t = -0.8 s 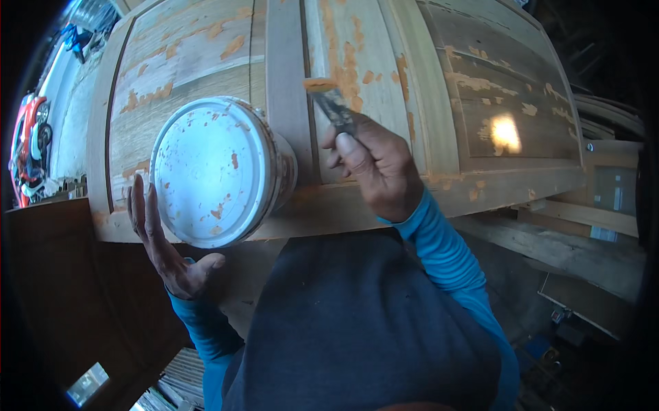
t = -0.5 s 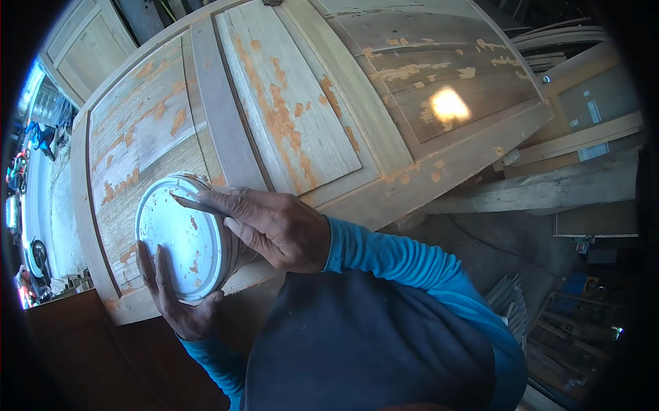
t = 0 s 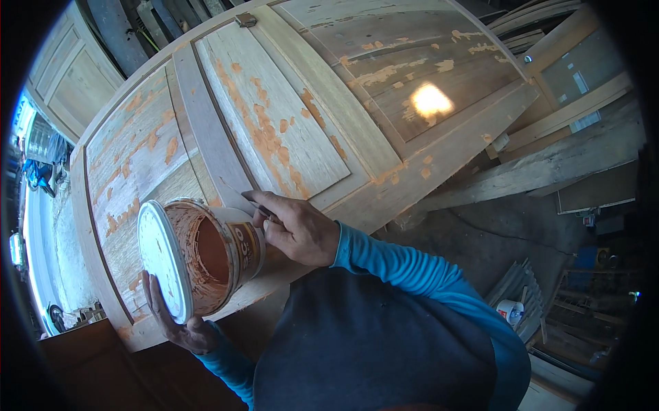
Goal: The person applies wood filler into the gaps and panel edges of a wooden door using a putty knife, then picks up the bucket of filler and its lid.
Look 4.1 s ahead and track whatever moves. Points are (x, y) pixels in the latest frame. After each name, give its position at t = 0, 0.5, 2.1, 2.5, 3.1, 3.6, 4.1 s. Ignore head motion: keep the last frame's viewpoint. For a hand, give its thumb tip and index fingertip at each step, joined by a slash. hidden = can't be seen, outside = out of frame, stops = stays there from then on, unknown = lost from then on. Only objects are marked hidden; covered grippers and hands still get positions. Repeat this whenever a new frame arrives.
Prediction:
white wood filler bucket: (211, 255) (210, 251) (211, 303) (236, 394) (275, 352) (323, 334) (414, 308)
round white bucket lid: (164, 261) (181, 257) (168, 313) outside (274, 356) (322, 338) (422, 311)
narrow putty knife: (259, 207) (254, 200) (415, 230) (443, 237) (388, 270) (401, 323) (485, 286)
left hand: (192, 317)/(150, 277) (154, 303)/(141, 272) (90, 352)/(83, 326) unknown
right hand: (267, 223)/(248, 192) (262, 231)/(253, 205) (422, 244)/(413, 238) (449, 249)/(441, 244) (397, 283)/(387, 272) (400, 318)/(395, 304) (485, 295)/(483, 284)

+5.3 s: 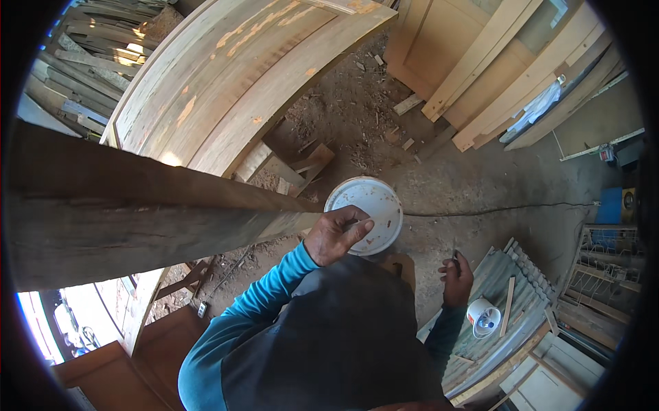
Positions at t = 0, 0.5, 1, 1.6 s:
white wood filler bucket: (367, 215) (341, 180) (300, 21) (271, 35)
round white bucket lid: (364, 215) (341, 171) (266, 10) (251, 12)
narrow putty knife: (456, 263) (479, 194) (490, 192) (476, 195)
left hand: (370, 226)/(367, 225) (317, 139)/(320, 145) outside outside
right hand: (451, 264)/(454, 251) (475, 197)/(474, 185) (488, 192)/(485, 181) (472, 193)/(470, 185)

